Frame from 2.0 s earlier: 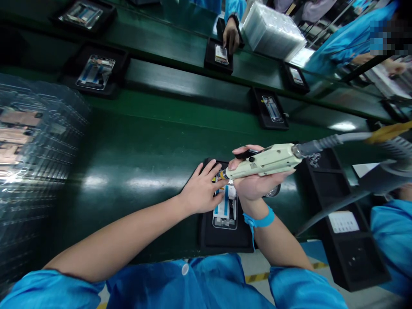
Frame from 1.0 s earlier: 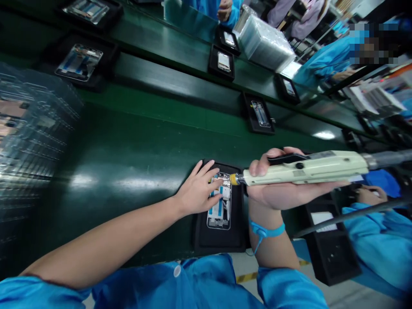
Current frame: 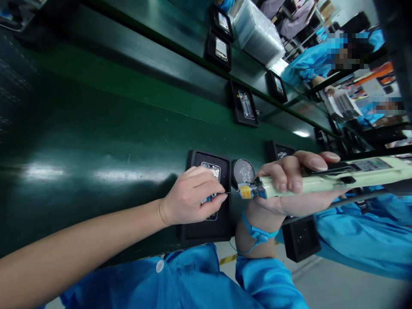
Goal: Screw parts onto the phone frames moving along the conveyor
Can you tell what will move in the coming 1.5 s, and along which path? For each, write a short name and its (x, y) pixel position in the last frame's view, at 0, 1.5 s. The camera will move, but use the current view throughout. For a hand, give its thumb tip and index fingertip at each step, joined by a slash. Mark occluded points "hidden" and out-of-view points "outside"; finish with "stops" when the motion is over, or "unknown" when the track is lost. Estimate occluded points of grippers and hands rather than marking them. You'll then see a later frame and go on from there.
pale green electric screwdriver: (325, 179) (297, 163)
left hand: (225, 194)/(223, 197) (203, 160)/(200, 163)
right hand: (351, 170)/(333, 163) (330, 172)/(285, 150)

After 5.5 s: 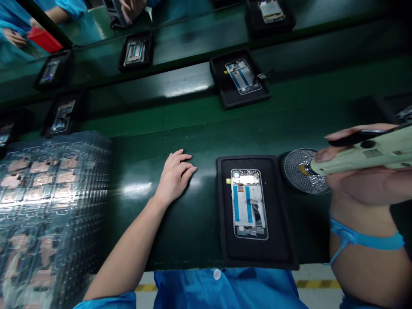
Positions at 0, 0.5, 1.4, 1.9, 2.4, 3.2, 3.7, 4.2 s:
pale green electric screwdriver: hidden hidden outside (406, 136) (390, 139) (315, 166) (296, 164) (297, 164)
black tray with phone frame: (251, 208) (251, 208) (256, 207) (260, 207) (258, 206) (256, 209) stops
left hand: (193, 167)/(194, 170) (185, 166)/(187, 168) (239, 200)/(245, 180) (249, 200)/(251, 178) (248, 200)/(249, 179) (250, 205)/(252, 181) stops

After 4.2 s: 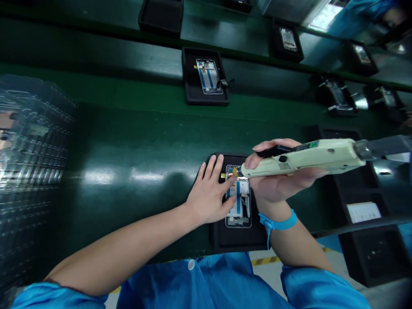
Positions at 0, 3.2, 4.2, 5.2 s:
pale green electric screwdriver: (301, 159) (360, 170) (357, 156) outside
black tray with phone frame: (238, 200) (240, 196) (247, 196) (236, 197)
left hand: (234, 197)/(238, 177) (188, 175)/(197, 164) (228, 186)/(235, 173) (233, 194)/(236, 174)
right hand: (329, 173)/(277, 143) (380, 186)/(367, 157) (407, 168)/(340, 142) outside

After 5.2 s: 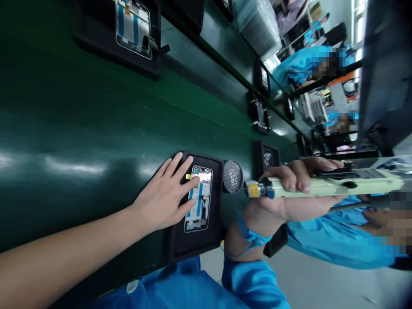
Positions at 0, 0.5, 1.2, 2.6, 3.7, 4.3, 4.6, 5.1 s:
pale green electric screwdriver: (325, 184) (283, 179) (255, 170) hidden (303, 183) (311, 185) (307, 184) (305, 183)
black tray with phone frame: (198, 203) (197, 203) (195, 203) (218, 103) (238, 74) (361, 87) stops
left hand: (195, 198)/(200, 178) (195, 198)/(200, 178) (193, 200)/(200, 178) (192, 139)/(193, 121) (177, 104)/(167, 105) (163, 153)/(143, 156) (163, 157)/(149, 159) (159, 156)/(155, 158)
right hand: (351, 179)/(337, 167) (319, 191)/(267, 158) (283, 185)/(237, 154) unknown

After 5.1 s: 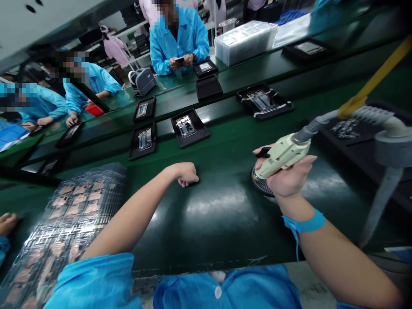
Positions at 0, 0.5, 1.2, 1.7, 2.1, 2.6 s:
pale green electric screwdriver: (282, 155) (283, 155) (280, 150) (271, 138) stops
left hand: (195, 182)/(192, 184) (192, 186)/(191, 187) (186, 183)/(182, 186) (178, 194)/(172, 200) (178, 193)/(175, 201) (206, 206)/(204, 213)
right hand: (318, 155)/(267, 152) (317, 155)/(267, 151) (314, 159)/(296, 143) (194, 185)/(191, 187) (192, 185)/(192, 189) (205, 192)/(208, 195)

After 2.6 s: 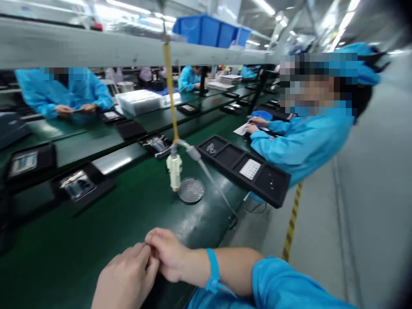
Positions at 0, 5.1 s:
black tray with phone frame: (80, 186) (159, 264)
left hand: (148, 253)/(149, 265) (180, 308)/(183, 291)
right hand: (143, 238)/(148, 240) (201, 247)/(198, 249)

